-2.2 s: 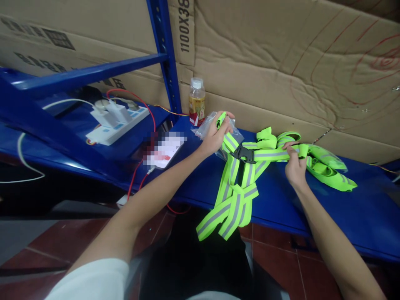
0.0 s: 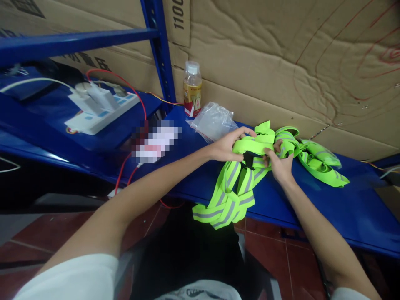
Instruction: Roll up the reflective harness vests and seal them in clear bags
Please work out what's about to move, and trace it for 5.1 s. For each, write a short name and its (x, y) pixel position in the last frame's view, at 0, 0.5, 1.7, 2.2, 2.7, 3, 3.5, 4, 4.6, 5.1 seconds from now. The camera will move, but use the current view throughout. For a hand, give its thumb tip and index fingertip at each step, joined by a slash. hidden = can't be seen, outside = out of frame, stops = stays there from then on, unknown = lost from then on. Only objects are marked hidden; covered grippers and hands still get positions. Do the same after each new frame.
neon green reflective harness vest: (238, 180) (238, 184) (235, 187) (235, 188) (237, 187) (239, 186) (240, 186) (246, 185) (244, 186) (242, 185)
left hand: (241, 159)/(256, 139) (234, 161)/(247, 160) (240, 166)/(243, 154) (250, 170)/(245, 159) (236, 162)/(235, 153) (233, 161)/(233, 153) (232, 162)/(233, 155) (235, 164)/(238, 154) (231, 156)/(233, 156) (238, 159)/(233, 158)
right hand: (262, 147)/(278, 154) (258, 154)/(272, 160) (241, 166)/(247, 160) (242, 168)/(242, 158) (242, 168)/(253, 163) (247, 168)/(255, 161) (252, 168)/(254, 162) (259, 162)/(260, 157) (255, 161)/(260, 162) (253, 161)/(257, 161)

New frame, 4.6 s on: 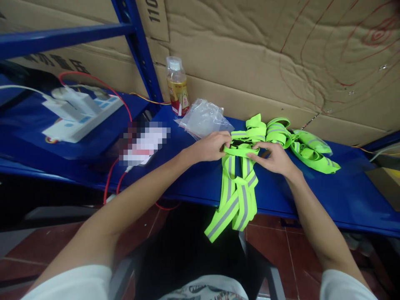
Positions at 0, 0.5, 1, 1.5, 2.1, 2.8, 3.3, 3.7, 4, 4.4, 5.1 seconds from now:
neon green reflective harness vest: (238, 181) (237, 180) (236, 178) (237, 178) (238, 175) (242, 160) (231, 161) (231, 142) (222, 138) (217, 128) (224, 138)
left hand: (223, 152)/(225, 152) (230, 154)/(226, 154) (230, 150)/(240, 144) (230, 149)/(243, 144) (237, 167)/(228, 165) (211, 162)/(218, 153) (232, 184)/(219, 171) (237, 172)/(229, 176) (208, 162)/(216, 154) (223, 169)/(229, 144) (212, 164)/(209, 148)
right hand: (247, 155)/(253, 155) (245, 155)/(249, 155) (249, 155)/(248, 144) (243, 151)/(241, 143) (253, 146)/(252, 135) (279, 127)/(279, 107) (258, 119)/(257, 98) (255, 103)/(259, 78) (250, 105)/(253, 76) (238, 92)/(236, 57) (245, 102)/(245, 84)

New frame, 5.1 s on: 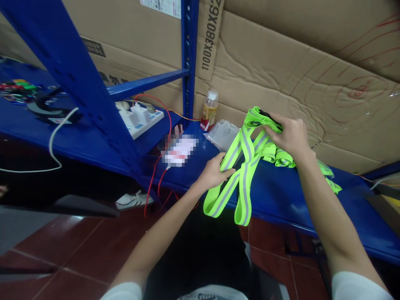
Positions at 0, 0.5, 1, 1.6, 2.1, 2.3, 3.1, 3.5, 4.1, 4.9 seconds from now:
neon green reflective harness vest: (246, 152) (244, 162) (252, 173) (250, 182) stops
left hand: (235, 171)/(232, 158) (250, 151)/(247, 124) (254, 153)/(248, 152) (252, 161)/(244, 158) (243, 166)/(252, 152) (244, 165)/(252, 158) (246, 162)/(241, 156) (245, 161)/(250, 155) (249, 161)/(243, 158) (246, 154)/(240, 153)
right hand: (265, 128)/(265, 115) (255, 141)/(253, 131) (259, 159)/(257, 153) (251, 162)/(249, 152) (253, 162)/(253, 155) (253, 161)/(253, 155) (253, 161)/(252, 151) (253, 159)/(253, 151) (254, 160)/(253, 152) (245, 166)/(244, 167)

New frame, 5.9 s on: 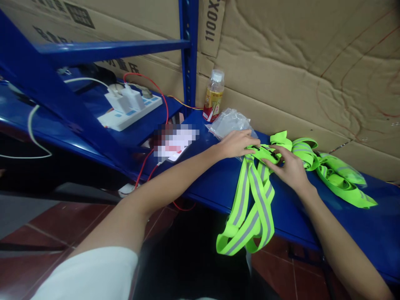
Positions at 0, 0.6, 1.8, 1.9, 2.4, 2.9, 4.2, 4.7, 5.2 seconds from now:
neon green reflective harness vest: (253, 188) (254, 190) (258, 191) (259, 193) (256, 189) (255, 186) (266, 189) (269, 185) (262, 185)
left hand: (254, 152)/(257, 149) (250, 155)/(260, 151) (256, 159)/(259, 160) (254, 162)/(257, 163) (254, 166)/(254, 166) (251, 161)/(258, 150) (258, 169)/(256, 164) (255, 166)/(258, 159) (254, 164)/(258, 153)
right hand: (264, 160)/(267, 147) (263, 162)/(263, 154) (270, 171)/(266, 158) (270, 174)/(265, 160) (266, 171)/(267, 158) (266, 171)/(270, 157) (273, 171)/(270, 158) (279, 172)/(280, 166) (268, 187)/(277, 194)

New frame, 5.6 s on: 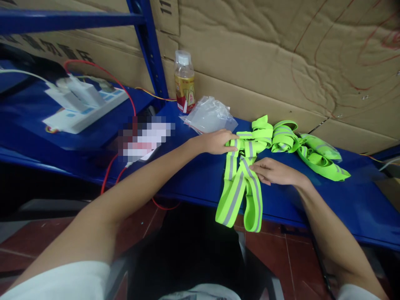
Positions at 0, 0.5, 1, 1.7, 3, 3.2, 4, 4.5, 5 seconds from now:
neon green reflective harness vest: (242, 173) (238, 168) (244, 169) (239, 163) (243, 155) (246, 152) (248, 153) (243, 157) (243, 160)
left hand: (236, 149)/(239, 140) (235, 150)/(240, 139) (238, 152)/(245, 147) (237, 160)/(242, 154) (237, 161)/(248, 137) (243, 157)/(246, 134) (245, 174)/(227, 168) (240, 155)/(244, 141) (231, 159)/(237, 153)
right hand: (247, 168)/(264, 181) (243, 165)/(260, 172) (251, 159)/(253, 144) (250, 162)/(255, 160) (249, 161)/(252, 141) (251, 159)/(254, 140) (252, 158)/(259, 140) (251, 159)/(249, 147) (250, 164)/(246, 153)

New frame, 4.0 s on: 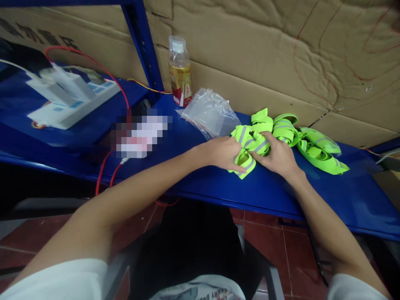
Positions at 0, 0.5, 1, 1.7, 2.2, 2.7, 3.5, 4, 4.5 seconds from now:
neon green reflective harness vest: (248, 148) (242, 152) (243, 154) (246, 146) (252, 133) (254, 134) (244, 146) (249, 144) (250, 146)
left hand: (245, 169)/(226, 163) (240, 149)/(244, 136) (231, 154)/(237, 148) (236, 153)/(239, 139) (244, 140)/(246, 123) (236, 134)/(256, 125) (238, 137)/(249, 136) (244, 153)/(243, 143) (241, 151)/(244, 151)
right hand: (251, 152)/(259, 135) (251, 154)/(249, 142) (250, 159)/(246, 147) (249, 158)/(251, 137) (253, 147)/(255, 136) (268, 135)/(256, 129) (246, 161)/(248, 142) (255, 150)/(250, 135) (256, 157)/(253, 136)

